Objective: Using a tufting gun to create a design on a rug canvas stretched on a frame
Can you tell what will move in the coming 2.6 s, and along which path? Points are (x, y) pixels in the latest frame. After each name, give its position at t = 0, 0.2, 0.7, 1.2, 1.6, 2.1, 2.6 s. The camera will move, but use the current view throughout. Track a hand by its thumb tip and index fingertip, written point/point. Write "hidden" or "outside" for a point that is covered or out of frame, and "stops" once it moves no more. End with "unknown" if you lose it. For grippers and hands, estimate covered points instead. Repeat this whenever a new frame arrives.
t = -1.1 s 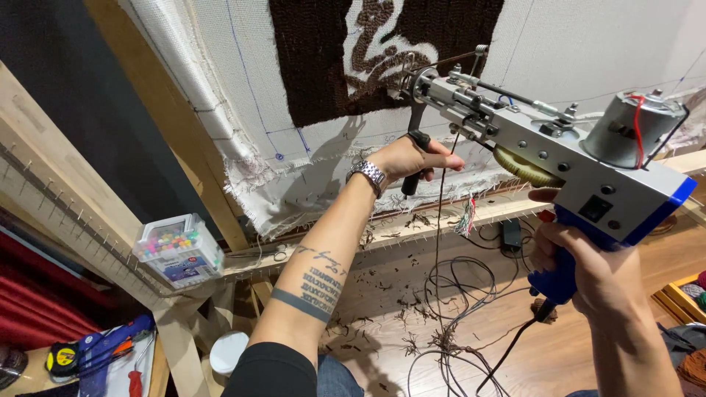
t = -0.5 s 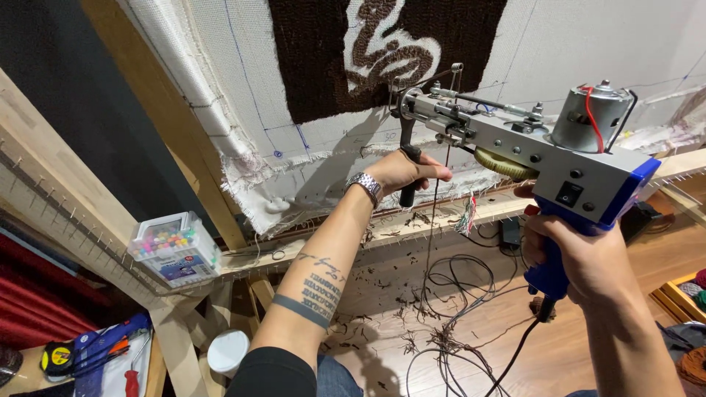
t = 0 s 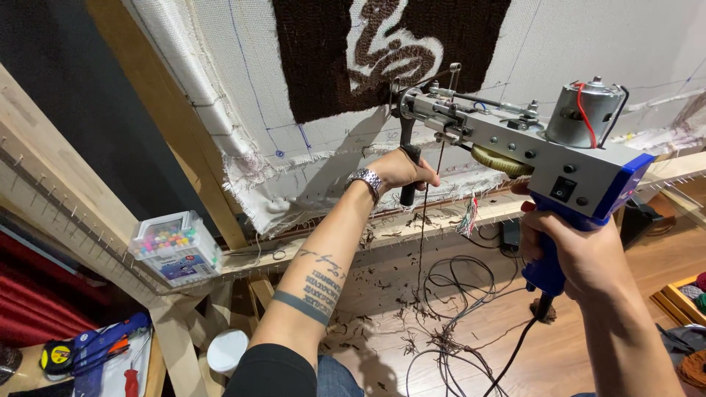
blue and silver tufting gun: (537, 152) (542, 153) (558, 151) (555, 149) (548, 145) (524, 138) (487, 142)
left hand: (440, 185)/(435, 183) (442, 181)/(439, 182) (449, 170)/(453, 172) (446, 175)/(447, 176) (450, 165)/(447, 169) (444, 154)/(440, 167) (424, 143)/(426, 147)
right hand: (524, 209)/(516, 190) (535, 216)/(539, 216) (547, 215)/(530, 189) (544, 212)/(535, 201) (536, 209)/(556, 213) (515, 200)/(511, 192) (469, 197)/(463, 185)

